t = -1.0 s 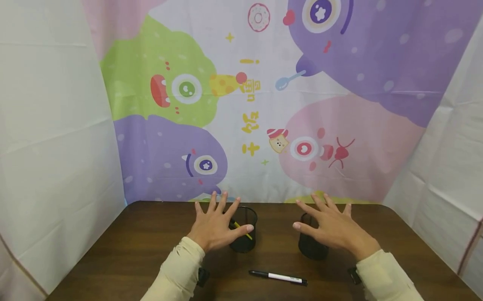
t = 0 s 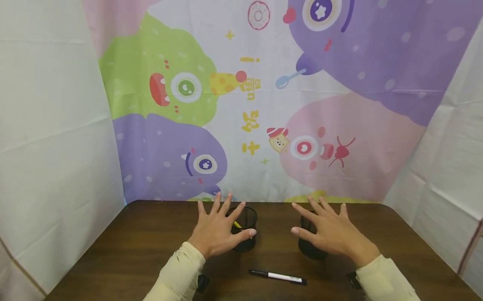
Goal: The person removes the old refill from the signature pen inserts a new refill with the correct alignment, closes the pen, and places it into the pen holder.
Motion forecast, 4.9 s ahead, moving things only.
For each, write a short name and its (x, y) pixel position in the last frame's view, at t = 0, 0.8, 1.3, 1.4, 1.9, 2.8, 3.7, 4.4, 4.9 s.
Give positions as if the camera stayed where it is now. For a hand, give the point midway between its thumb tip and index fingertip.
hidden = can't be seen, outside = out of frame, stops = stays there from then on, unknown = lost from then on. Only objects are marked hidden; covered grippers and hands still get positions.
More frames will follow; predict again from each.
left hand: (247, 212) (256, 221) (258, 228) (258, 228) (259, 233) (262, 241) (266, 249) (263, 250) (263, 252)
right hand: (288, 213) (285, 222) (280, 228) (279, 229) (276, 235) (274, 243) (273, 257) (279, 267) (279, 271)

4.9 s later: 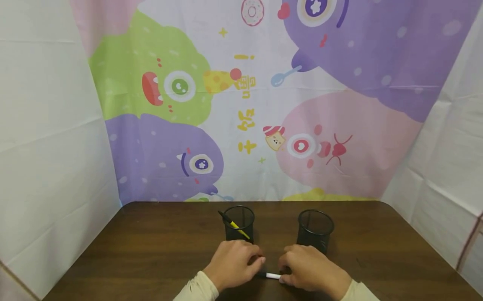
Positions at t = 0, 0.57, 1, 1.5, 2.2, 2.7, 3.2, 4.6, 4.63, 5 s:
white signature pen barrel: (276, 276) (278, 274) (277, 267) (277, 260) (276, 252) (276, 243) stops
black pen grip section: (260, 274) (261, 273) (262, 266) (261, 260) (258, 251) (255, 242) stops
left hand: (260, 252) (261, 251) (260, 251) (258, 252) (255, 248) (252, 239) (252, 237) (254, 239) stops
right hand: (277, 271) (282, 270) (282, 263) (280, 257) (280, 250) (275, 242) stops

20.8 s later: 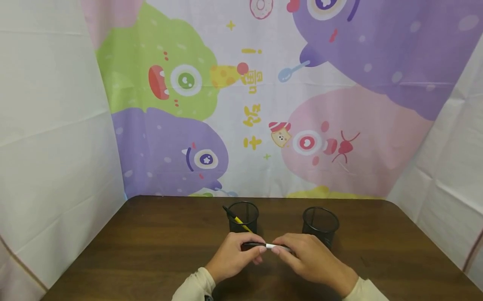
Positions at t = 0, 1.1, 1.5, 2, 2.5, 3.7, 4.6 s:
white signature pen barrel: (276, 247) (276, 247) (277, 247) (279, 245) (282, 244) (283, 243) (286, 239)
black pen grip section: (257, 244) (256, 245) (257, 245) (255, 243) (252, 241) (247, 239) (242, 237)
left hand: (263, 243) (264, 243) (263, 242) (262, 241) (259, 240) (255, 237) (251, 234)
right hand: (269, 243) (270, 246) (272, 245) (272, 244) (274, 243) (276, 242) (279, 237)

